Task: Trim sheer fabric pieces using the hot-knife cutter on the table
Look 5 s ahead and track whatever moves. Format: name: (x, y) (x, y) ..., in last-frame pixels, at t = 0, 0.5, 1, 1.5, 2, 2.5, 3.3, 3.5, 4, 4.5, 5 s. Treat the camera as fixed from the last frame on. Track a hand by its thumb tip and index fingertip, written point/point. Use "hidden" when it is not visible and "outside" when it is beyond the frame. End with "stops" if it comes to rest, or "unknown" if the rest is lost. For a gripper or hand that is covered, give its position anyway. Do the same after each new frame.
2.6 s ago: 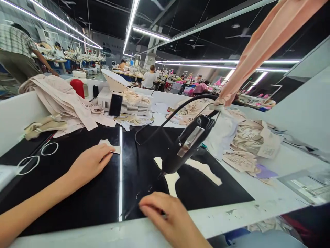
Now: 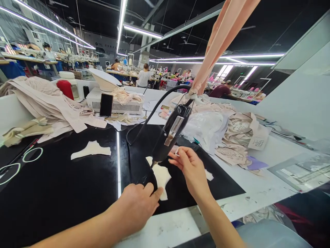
sheer fabric piece: (172, 160) (148, 176) (104, 206) (100, 198) (97, 195) stops
left hand: (156, 204)/(159, 188) (150, 212)/(154, 202) (114, 172)/(118, 186) (107, 184)/(107, 180) (103, 181)/(104, 181) (99, 181)/(101, 183) (100, 173)/(101, 173) (98, 173)/(100, 171) (98, 174)/(100, 172) stops

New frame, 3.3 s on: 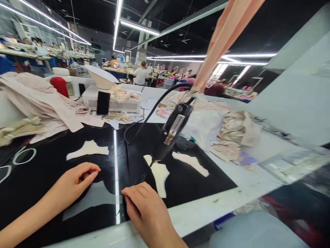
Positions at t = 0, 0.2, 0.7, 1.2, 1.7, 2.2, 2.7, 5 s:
sheer fabric piece: hidden hidden hidden hidden hidden (191, 166) (191, 172) (104, 180)
left hand: (99, 173)/(100, 172) (97, 173)/(98, 171) (97, 174)/(98, 171) (98, 175)/(99, 172) (98, 176)/(100, 173) (99, 175)/(101, 172) (99, 173)/(103, 172) (92, 174)/(92, 171)
right hand: (131, 195)/(121, 193) (165, 181)/(158, 178) (189, 162)/(191, 157) (181, 164)/(184, 158) (168, 161)/(170, 155) (189, 150)/(190, 148) (191, 159)/(186, 160) (123, 190)/(132, 185)

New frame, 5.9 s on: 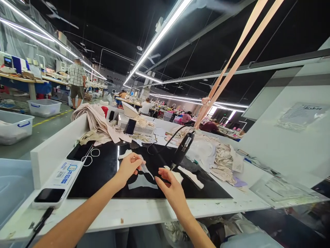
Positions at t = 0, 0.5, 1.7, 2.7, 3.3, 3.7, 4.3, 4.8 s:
sheer fabric piece: (146, 169) (146, 167) (151, 174) (152, 177) (147, 176) (146, 176) (146, 174) (147, 173)
left hand: (143, 157)/(143, 158) (142, 167)/(143, 167) (146, 167)/(138, 174) (145, 171)/(140, 169) (138, 180)/(136, 186) (138, 183)/(137, 189) (140, 183)/(139, 189) (144, 182)/(144, 185)
right hand: (156, 174)/(157, 170) (137, 168)/(137, 169) (154, 165)/(149, 163) (151, 173)/(145, 174) (147, 179)/(141, 181) (147, 185)/(142, 183) stops

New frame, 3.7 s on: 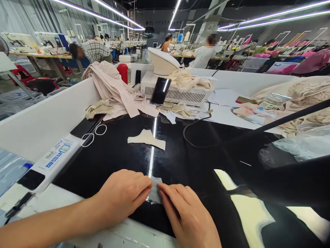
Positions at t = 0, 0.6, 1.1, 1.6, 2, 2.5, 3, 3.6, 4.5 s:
black hot-knife cutter: (296, 185) (296, 185) (296, 185) (296, 185) (296, 185) (296, 185) (299, 166) (254, 163) (248, 160)
left hand: (148, 186)/(147, 192) (149, 188)/(150, 193) (155, 192)/(156, 193) (158, 201)/(157, 194) (159, 205)/(159, 193) (166, 225)/(158, 196) (170, 234)/(160, 201) stops

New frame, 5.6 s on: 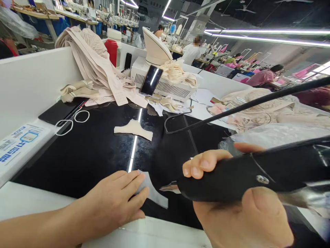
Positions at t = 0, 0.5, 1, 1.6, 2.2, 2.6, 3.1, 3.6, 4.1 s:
black hot-knife cutter: (268, 176) (292, 197) (300, 195) (297, 196) (295, 204) (293, 200) (223, 162) (205, 151) (199, 151)
sheer fabric piece: (147, 187) (148, 188) (141, 177) (141, 177) (141, 177) (149, 181) (139, 178) (136, 185) (136, 185)
sheer fabric piece: (147, 187) (148, 188) (141, 177) (141, 177) (141, 177) (149, 181) (139, 178) (136, 185) (136, 185)
left hand: (147, 212)/(147, 190) (144, 211)/(147, 190) (159, 233)/(161, 199) (159, 227)/(162, 198) (158, 221)/(165, 194) (155, 221)/(160, 199) (117, 184)/(121, 180) (117, 183)/(123, 178) (118, 185)/(125, 179)
right hand: (261, 177)/(245, 146) (266, 208)/(250, 165) (266, 209)/(249, 168) (277, 209)/(258, 169) (276, 213)/(258, 171) (271, 217)/(254, 171) (198, 179)/(196, 143) (163, 168)/(171, 137) (151, 164)/(163, 139)

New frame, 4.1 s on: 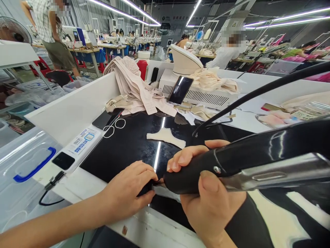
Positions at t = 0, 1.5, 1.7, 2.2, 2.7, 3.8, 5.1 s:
black hot-knife cutter: (250, 162) outside (322, 168) (304, 167) (288, 177) outside outside
sheer fabric piece: (169, 194) (177, 198) (175, 196) (175, 196) (169, 197) (177, 177) (176, 183)
sheer fabric piece: (169, 194) (177, 198) (175, 196) (175, 196) (169, 197) (177, 177) (176, 183)
left hand: (151, 190)/(158, 184) (157, 206)/(176, 186) (154, 210)/(174, 184) (158, 216)/(175, 184) (157, 214)/(182, 181) (164, 163)/(170, 163) (183, 213)/(187, 176)
right hand: (198, 165)/(206, 145) (251, 173)/(253, 149) (238, 168)/(241, 147) (227, 169)/(233, 149) (231, 180)/(231, 155) (257, 157)/(273, 145) (261, 172)/(272, 155)

